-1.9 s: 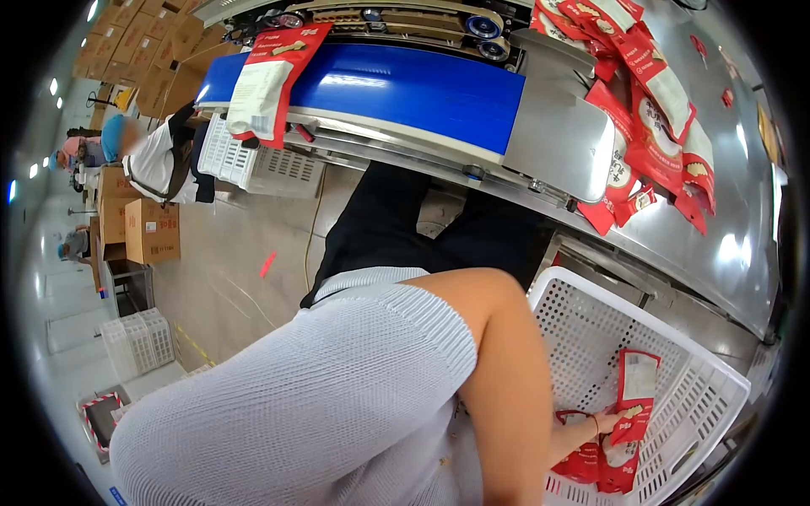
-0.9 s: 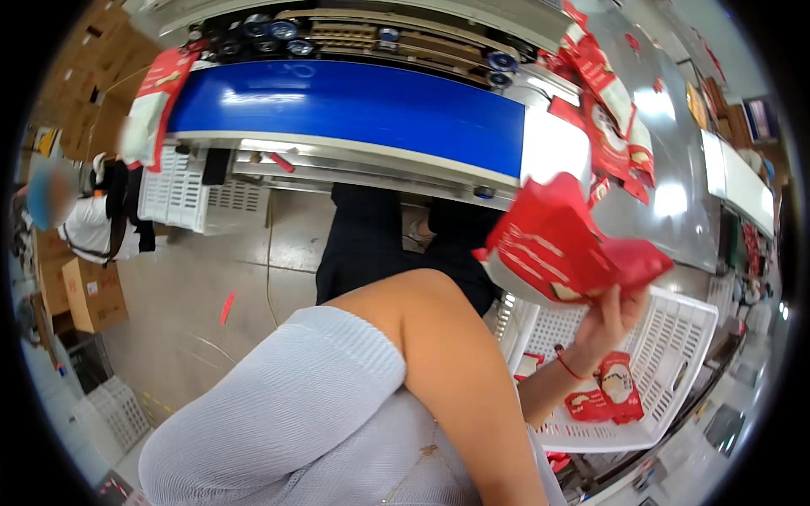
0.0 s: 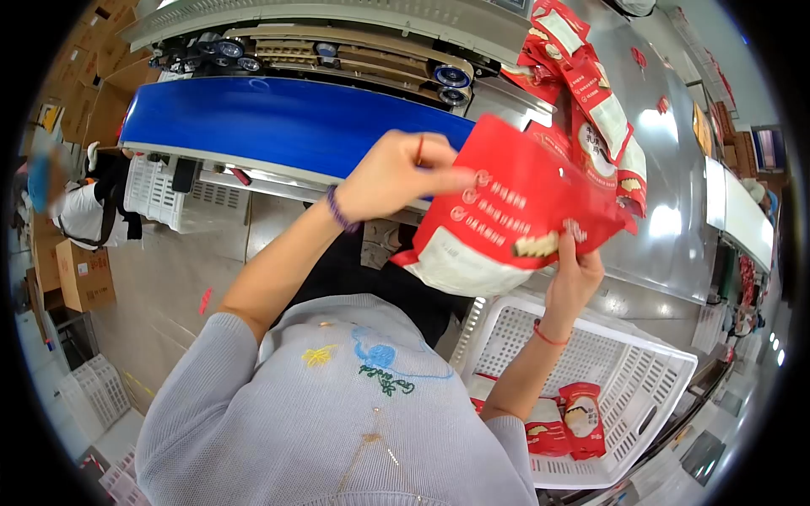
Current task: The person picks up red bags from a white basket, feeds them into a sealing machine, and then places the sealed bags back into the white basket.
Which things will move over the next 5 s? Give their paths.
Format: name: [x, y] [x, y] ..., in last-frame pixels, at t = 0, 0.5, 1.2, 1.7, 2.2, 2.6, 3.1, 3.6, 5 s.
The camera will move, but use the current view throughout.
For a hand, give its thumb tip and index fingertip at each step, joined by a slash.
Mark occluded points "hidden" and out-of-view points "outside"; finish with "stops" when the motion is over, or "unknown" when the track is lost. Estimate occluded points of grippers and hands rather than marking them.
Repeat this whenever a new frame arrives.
red snack bag: [513, 213] [486, 187] [391, 142] [391, 142] [391, 142] [391, 142] [391, 142] hidden hidden
red snack bag: hidden hidden hidden [464, 375] [523, 357] [465, 214] [487, 186] [418, 161] [135, 129]
red snack bag: [547, 428] [547, 428] [547, 428] [547, 428] hidden hidden hidden hidden [490, 276]
left hand: [468, 184]/[460, 176] [452, 99]/[449, 105] [351, 126]/[364, 132] [473, 240]/[476, 245] [474, 348]/[506, 314] [447, 204]/[459, 196] [464, 105]/[462, 121] [353, 79]/[354, 82] [472, 282]/[490, 231]
right hand: [566, 231]/[567, 221] [561, 151]/[571, 158] [583, 253]/[580, 270] [479, 386]/[484, 388] [606, 372]/[561, 349] [554, 246]/[561, 233] [570, 155]/[579, 167] [510, 125]/[513, 132] [620, 334]/[577, 269]

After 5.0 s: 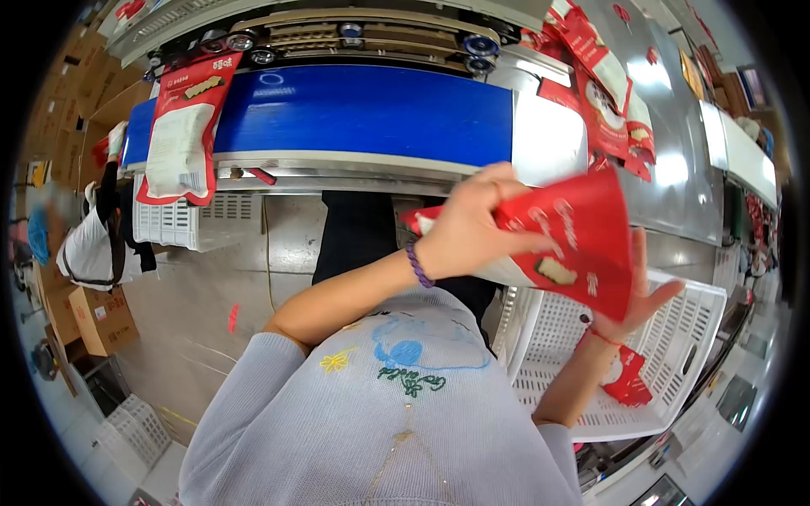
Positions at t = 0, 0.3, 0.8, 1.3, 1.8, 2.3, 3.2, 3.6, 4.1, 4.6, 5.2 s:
red snack bag: [551, 240] [544, 206] [545, 161] [499, 123] [499, 123] [499, 123] [499, 123] [499, 123] hidden hidden hidden
red snack bag: [624, 376] [624, 376] [624, 376] [624, 376] [610, 347] [609, 289] [569, 169] [544, 156] [529, 135] stops
red snack bag: hidden hidden hidden hidden hidden [655, 340] [655, 340] [655, 340] [655, 340] [532, 319] [591, 303]
left hand: [534, 249]/[544, 195] [522, 189]/[502, 200] [501, 77]/[498, 86] [320, 70]/[324, 68] [538, 213]/[536, 223] [581, 291]/[619, 237] [496, 119]/[501, 128] [472, 69]/[469, 81] [357, 53]/[356, 54] [460, 123]/[461, 135] [559, 270]/[580, 247]
right hand: [675, 278]/[627, 221] [588, 214]/[605, 195] [603, 131]/[613, 143] [552, 96]/[554, 98] [627, 352]/[643, 361] [621, 299]/[624, 301] [614, 177]/[609, 167] [590, 127]/[605, 128] [564, 132]/[566, 125] [544, 347]/[545, 347] [605, 322]/[605, 331]

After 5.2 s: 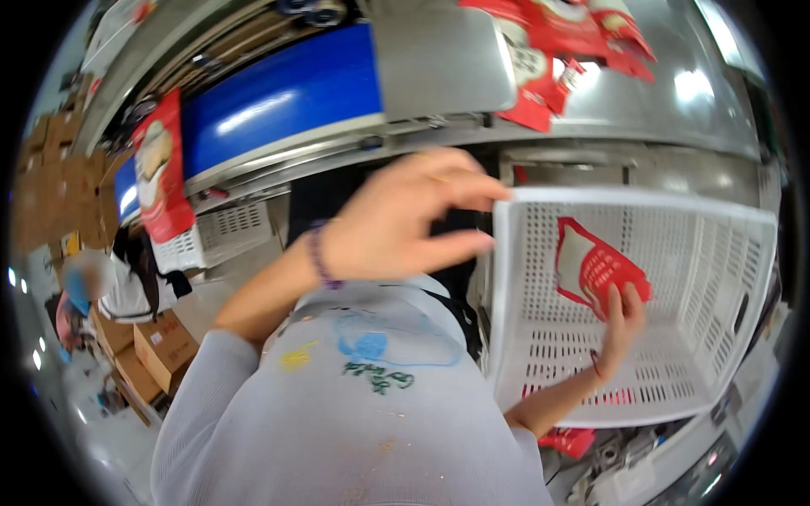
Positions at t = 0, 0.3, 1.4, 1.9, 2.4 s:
red snack bag: [597, 268] [575, 345] [467, 106] [388, 113] [330, 140]
left hand: [475, 238]/[505, 200] [499, 347]/[567, 307] [383, 21]/[388, 32] [230, 79]/[251, 77] [353, 305]/[357, 314]
right hand: [616, 293]/[618, 305] [522, 397]/[522, 398] [538, 33]/[560, 37] [427, 14]/[452, 19] [554, 141]/[534, 173]

